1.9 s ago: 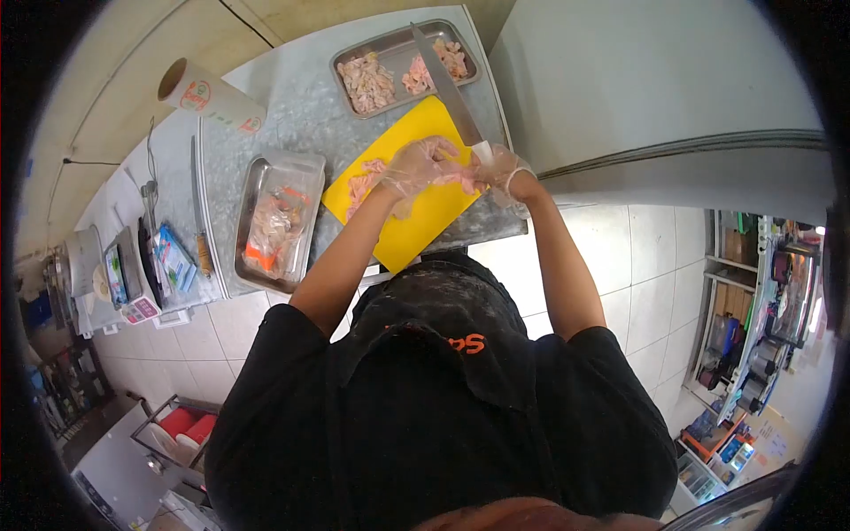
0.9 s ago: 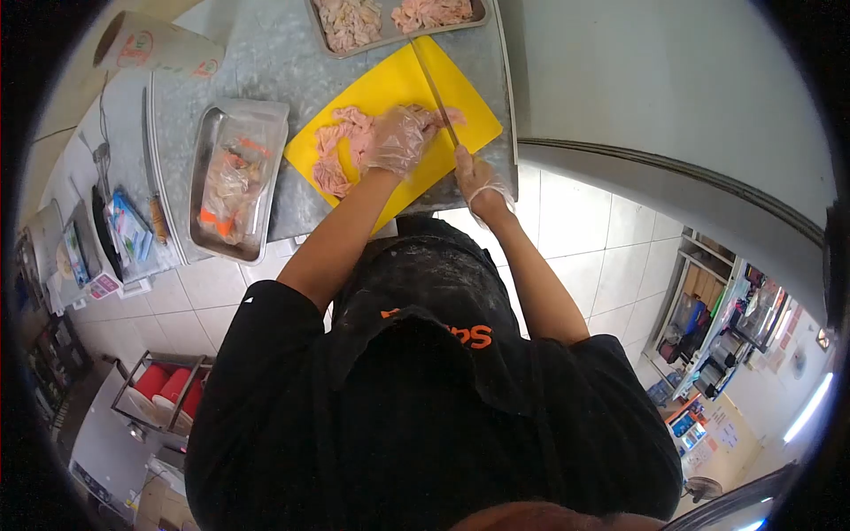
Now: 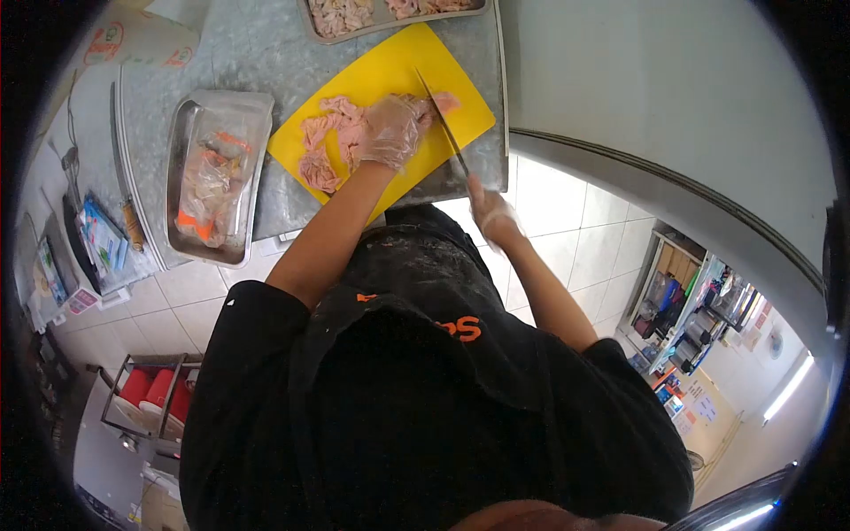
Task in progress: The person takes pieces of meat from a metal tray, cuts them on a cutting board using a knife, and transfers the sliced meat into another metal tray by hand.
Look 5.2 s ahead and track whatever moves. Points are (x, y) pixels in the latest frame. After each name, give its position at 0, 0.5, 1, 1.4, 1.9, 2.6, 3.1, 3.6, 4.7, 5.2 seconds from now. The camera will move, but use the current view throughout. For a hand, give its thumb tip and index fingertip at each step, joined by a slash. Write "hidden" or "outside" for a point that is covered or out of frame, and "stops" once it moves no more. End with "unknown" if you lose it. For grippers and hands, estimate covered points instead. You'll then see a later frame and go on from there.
large knife with white handle: (448, 133) (443, 118) (463, 158) (406, 105) (424, 131) (458, 170) (401, 32) outside (497, 106) (497, 80)
piece of raw pink meat: (425, 110) (425, 109) (421, 114) (408, 122) (408, 120) (414, 114) (431, 106) hidden hidden hidden
piece of raw pink meat: hidden hidden hidden hidden hidden hidden hidden hidden (413, 120) (455, 179)
left hand: (430, 116)/(427, 111) (428, 116)/(425, 113) (417, 130)/(406, 119) (407, 134)/(405, 127) (406, 130)/(405, 123) (398, 121)/(395, 114) (437, 110)/(429, 103) (397, 29)/(386, 20) (409, 123)/(403, 117) (446, 192)/(445, 177)
right hand: (464, 188)/(472, 176) (467, 180)/(467, 167) (485, 205)/(489, 234) (440, 148)/(445, 158) (455, 184)/(457, 178) (482, 223)/(490, 242) (434, 94)/(449, 85) (482, 36)/(491, 33) (482, 191)/(495, 168) (470, 188)/(490, 183)

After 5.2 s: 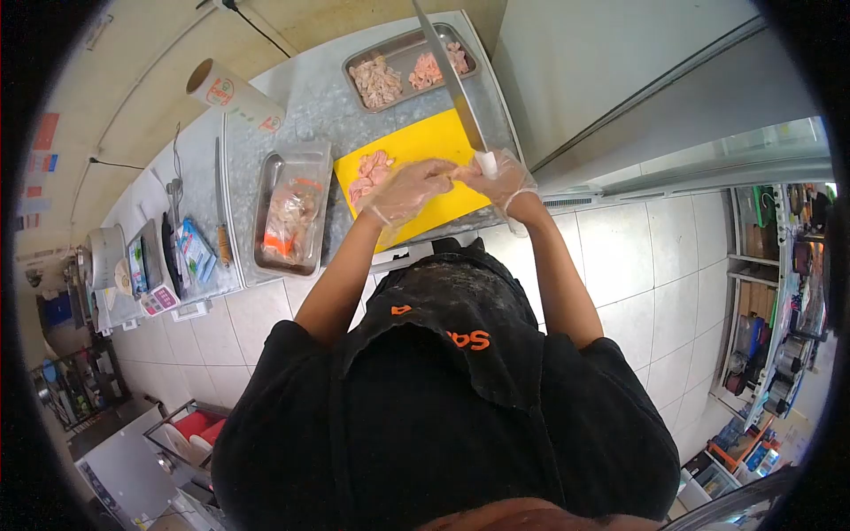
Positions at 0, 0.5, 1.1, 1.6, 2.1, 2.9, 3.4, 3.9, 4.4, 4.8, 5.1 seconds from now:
large knife with white handle: (458, 96) (462, 102) (460, 162) (461, 166) (476, 192) (436, 165) (428, 166) (433, 177) (432, 169) (432, 128) (432, 133)
piece of raw pink meat: (454, 174) (448, 190) (453, 169) (450, 168) (449, 164) (437, 176) (433, 174) (432, 179) (436, 175) (446, 171) (449, 176)
left hand: (449, 183)/(451, 178) (440, 191)/(440, 185) (455, 180)/(452, 168) (452, 172)/(452, 169) (452, 168)/(449, 165) (435, 182)/(427, 179) (429, 181)/(427, 178) (428, 183)/(425, 183) (426, 181)/(424, 174) (440, 185)/(440, 176) (451, 175)/(451, 169)
right hand: (464, 175)/(484, 175) (466, 179)/(471, 175) (475, 201)/(487, 204) (482, 208)/(488, 224) (495, 226)/(500, 234) (460, 193)/(468, 213) (444, 201)/(452, 211) (466, 224)/(465, 216) (462, 205)/(465, 201) (457, 164)/(468, 153) (452, 169)/(461, 168)

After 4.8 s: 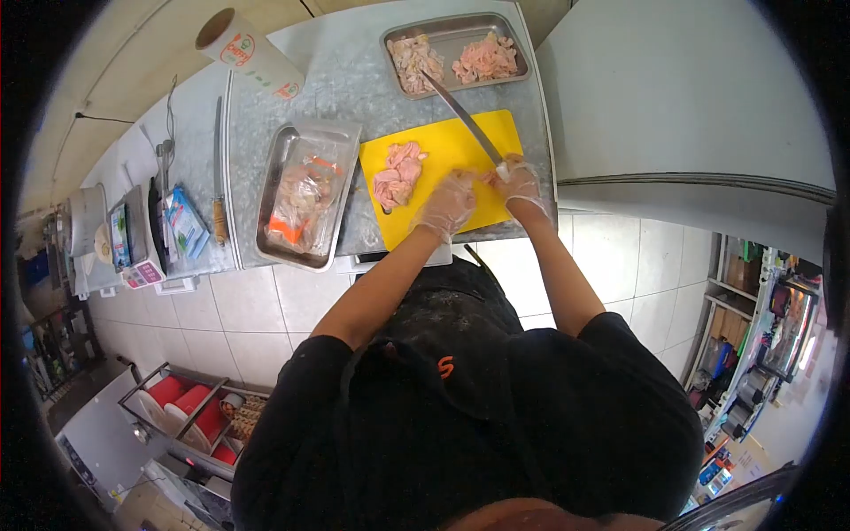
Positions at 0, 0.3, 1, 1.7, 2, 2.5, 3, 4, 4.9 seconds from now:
large knife with white handle: (473, 127) (471, 131) (511, 86) (469, 50) (475, 50) (437, 104) (465, 9) (524, 109) (517, 119)
piece of raw pink meat: hidden hidden hidden (384, 184) (388, 186) (382, 196) (390, 181) (465, 208) (489, 207)
left hand: (477, 193)/(477, 183) (485, 181)/(485, 174) (410, 131)/(414, 118) (396, 185)/(391, 175) (398, 190)/(390, 182) (375, 192)/(377, 186) (402, 183)/(395, 164) (448, 220)/(456, 202) (479, 205)/(476, 200)
right hand: (494, 171)/(505, 161) (487, 174)/(495, 174) (495, 128)/(502, 129) (495, 78)/(501, 70) (496, 82)/(498, 76) (495, 102)/(490, 97) (484, 78)/(485, 74) (490, 197)/(497, 189) (518, 186)/(521, 182)

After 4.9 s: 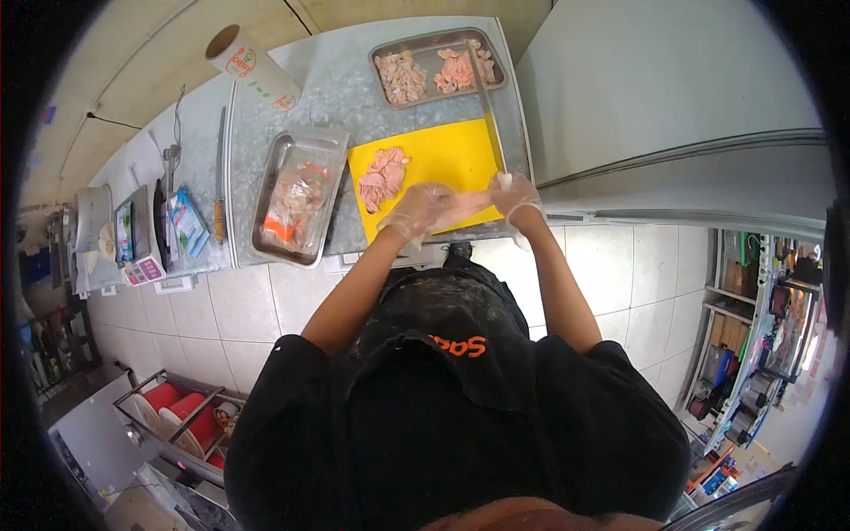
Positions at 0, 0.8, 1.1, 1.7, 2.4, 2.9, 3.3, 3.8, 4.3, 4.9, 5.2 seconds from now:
large knife with white handle: (490, 122) (473, 169) (474, 173) (500, 231) (470, 201) (474, 205) (492, 243) (439, 173) (456, 199) (431, 173) (426, 172)
piece of raw pink meat: (465, 204) (471, 176) (469, 175) (468, 175) (455, 181) (453, 179) (451, 179) (444, 183) (443, 183) (436, 183) (433, 184)
left hand: (454, 201)/(452, 198) (468, 183)/(464, 179) (468, 180)/(463, 179) (465, 177)/(459, 175) (448, 186)/(448, 180) (446, 185)/(444, 179) (443, 190)/(439, 181) (432, 196)/(433, 187) (431, 194)/(431, 188) (419, 203)/(422, 191) (423, 197)/(420, 189)
right hand: (493, 184)/(496, 181) (491, 210)/(495, 224) (496, 231)/(498, 217) (513, 271)/(520, 279) (485, 237)/(491, 244) (493, 246)/(501, 257) (510, 274)/(519, 309) (455, 216)/(466, 221) (476, 244)/(485, 254) (451, 210)/(461, 234) (440, 214)/(453, 225)

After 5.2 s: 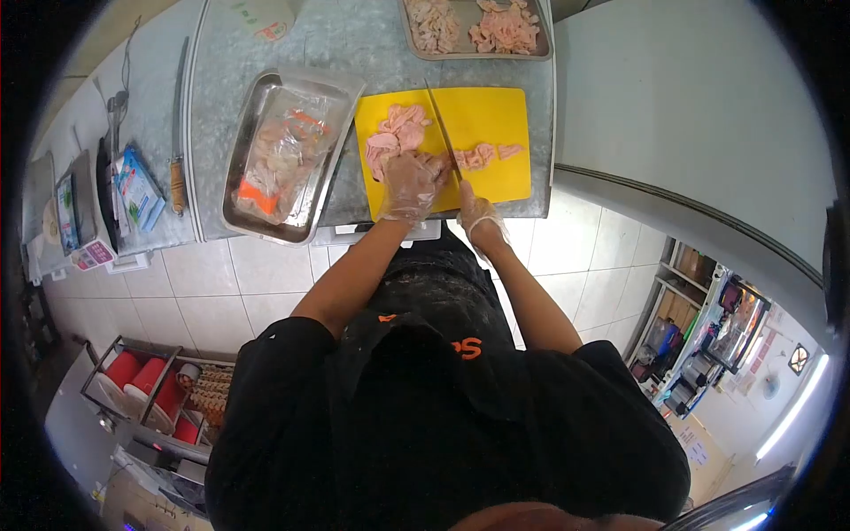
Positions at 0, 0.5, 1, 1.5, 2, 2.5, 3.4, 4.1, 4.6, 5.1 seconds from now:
large knife with white handle: (446, 138) (457, 170) (472, 218) (459, 114) (461, 99) (482, 22) outside outside (489, 127) (560, 7)
piece of raw pink meat: (462, 159) (465, 157) (464, 156) (467, 169) (471, 159) (508, 99) (501, 11) (518, 18) hidden hidden
left hand: (448, 173)/(446, 162) (447, 171)/(440, 165) (442, 165)/(442, 151) (456, 176)/(455, 161) (465, 170)/(462, 155) (513, 96)/(506, 104) (508, 7)/(500, 10) (508, 32)/(504, 6) (458, 171)/(454, 159) (532, 51)/(524, 44)
right hand: (462, 192)/(467, 200) (470, 221)/(477, 232) (488, 253)/(486, 286) (476, 170)/(488, 161) (477, 156)/(484, 151) (518, 97)/(519, 93) (509, 9)/outside (535, 24)/(542, 16) (521, 166)/(528, 161) (546, 62)/(549, 62)

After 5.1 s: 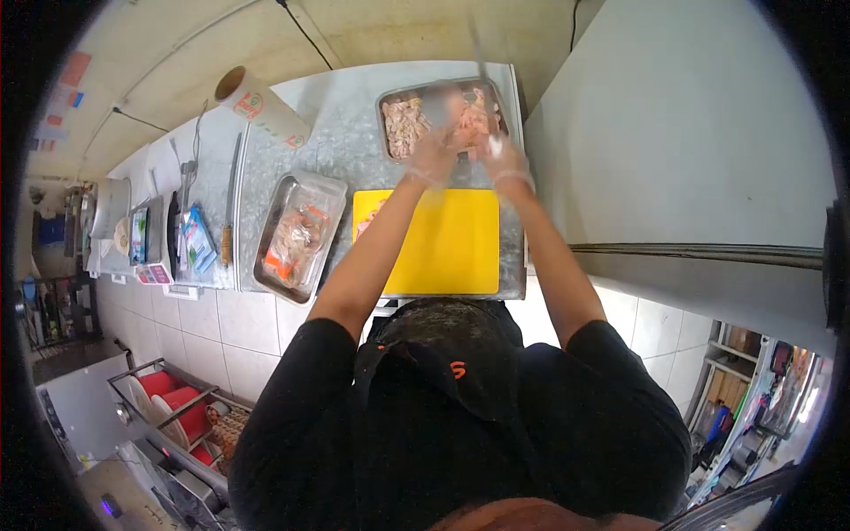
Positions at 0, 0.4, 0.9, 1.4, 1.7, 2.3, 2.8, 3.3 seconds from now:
large knife with white handle: (486, 93) (480, 137) (338, 223) (411, 171) (424, 180) (450, 185) (441, 183) (441, 214)
piece of raw pink meat: hidden hidden (372, 239) (399, 250) (392, 250) (413, 263) (445, 270) (442, 257)
left hand: (459, 142)/(458, 137) (387, 223)/(386, 210) (378, 241)/(371, 234) (381, 255)/(379, 234) (383, 242)/(389, 236) (412, 248)/(423, 249) (441, 270)/(432, 266) (441, 248)/(443, 250)
right hand: (481, 148)/(491, 147) (484, 193)/(493, 192) (377, 236)/(378, 212) (403, 239)/(415, 237) (402, 243)/(416, 240) (421, 255)/(434, 246) (448, 263)/(459, 256) (454, 276)/(468, 258)

